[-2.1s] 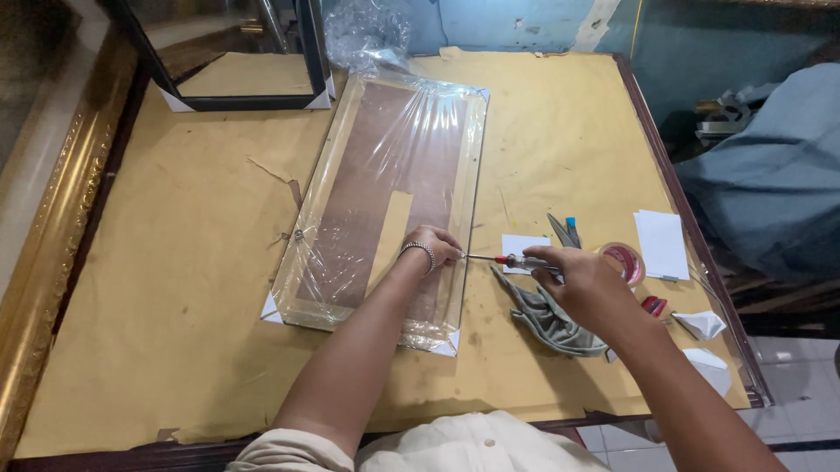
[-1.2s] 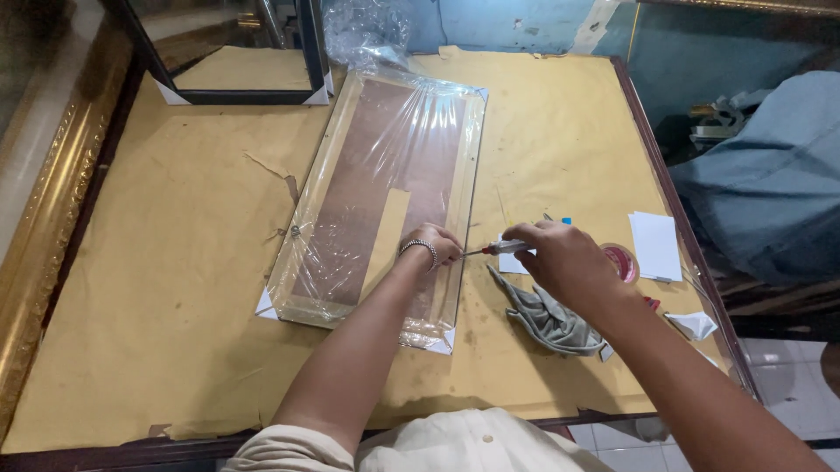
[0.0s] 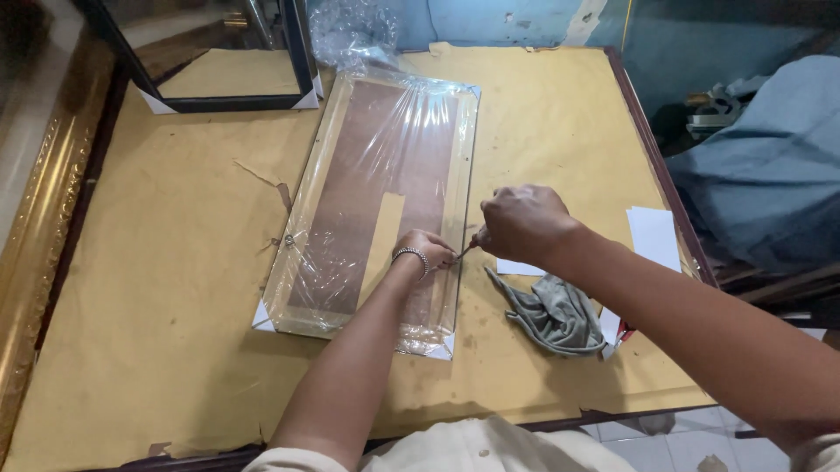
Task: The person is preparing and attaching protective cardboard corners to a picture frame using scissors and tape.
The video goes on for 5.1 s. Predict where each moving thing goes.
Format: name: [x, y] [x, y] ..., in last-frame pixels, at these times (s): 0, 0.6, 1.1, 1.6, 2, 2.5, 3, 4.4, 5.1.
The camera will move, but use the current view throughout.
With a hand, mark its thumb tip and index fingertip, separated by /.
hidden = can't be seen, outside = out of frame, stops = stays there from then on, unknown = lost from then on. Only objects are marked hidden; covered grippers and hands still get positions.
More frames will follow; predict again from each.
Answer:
right hand: [481, 234]/[500, 236] [468, 235]/[489, 234] [483, 241]/[499, 242] [486, 243]/[496, 245] [489, 248]/[485, 251] [497, 246]/[487, 249] [497, 244]/[486, 247] [491, 228]/[482, 214] [492, 229]/[483, 234]

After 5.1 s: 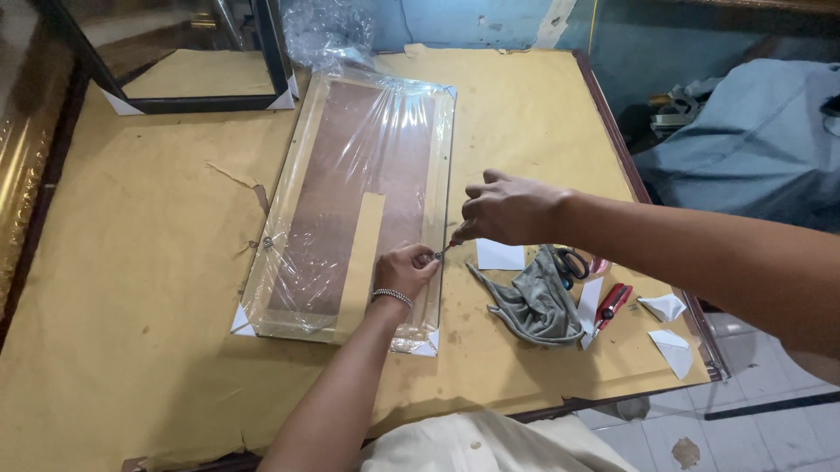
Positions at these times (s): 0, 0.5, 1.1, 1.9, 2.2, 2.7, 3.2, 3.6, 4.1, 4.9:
right hand: [472, 230]/[464, 235] [487, 225]/[466, 224] [474, 229]/[462, 234] [455, 229]/[456, 240] [475, 229]/[449, 228] [464, 229]/[456, 218] [466, 229]/[466, 233] [472, 240]/[463, 248] [485, 241]/[457, 229] [466, 246]/[455, 247]

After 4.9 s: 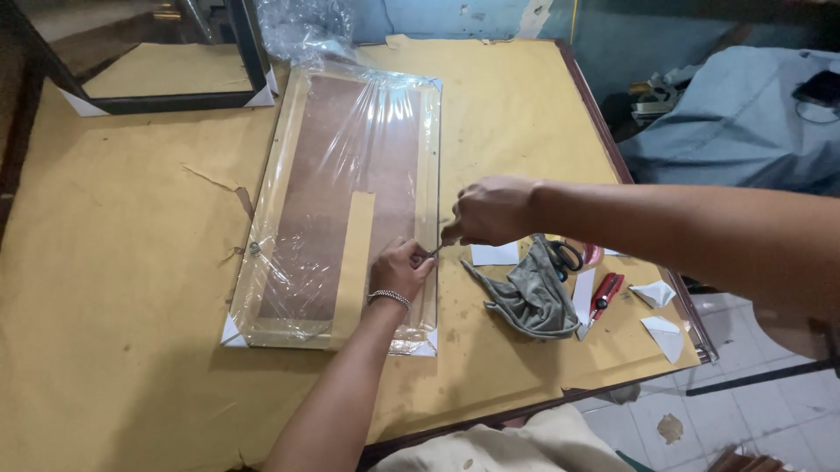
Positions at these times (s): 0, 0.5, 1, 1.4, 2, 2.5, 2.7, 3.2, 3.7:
screwdriver with red collar: [448, 241] [449, 232] [454, 231] [451, 233] [517, 265] [508, 266] stops
thin metal wire: hidden hidden hidden hidden [663, 251] [663, 251] [663, 251] [677, 265] [655, 261]
left hand: [434, 263]/[427, 256] [436, 262]/[431, 256] [437, 263]/[431, 256] [438, 263]/[430, 259] [442, 282]/[439, 254] [468, 301]/[457, 314] [506, 293]/[483, 328] [586, 298]/[566, 323] [642, 300]/[622, 322]
right hand: [464, 239]/[452, 241] [473, 220]/[451, 220] [459, 222]/[455, 220] [452, 231]/[446, 237] [525, 291]/[526, 267] [532, 303]/[539, 273] [565, 296]/[572, 271] [714, 304]/[706, 293] [698, 281]/[695, 273]

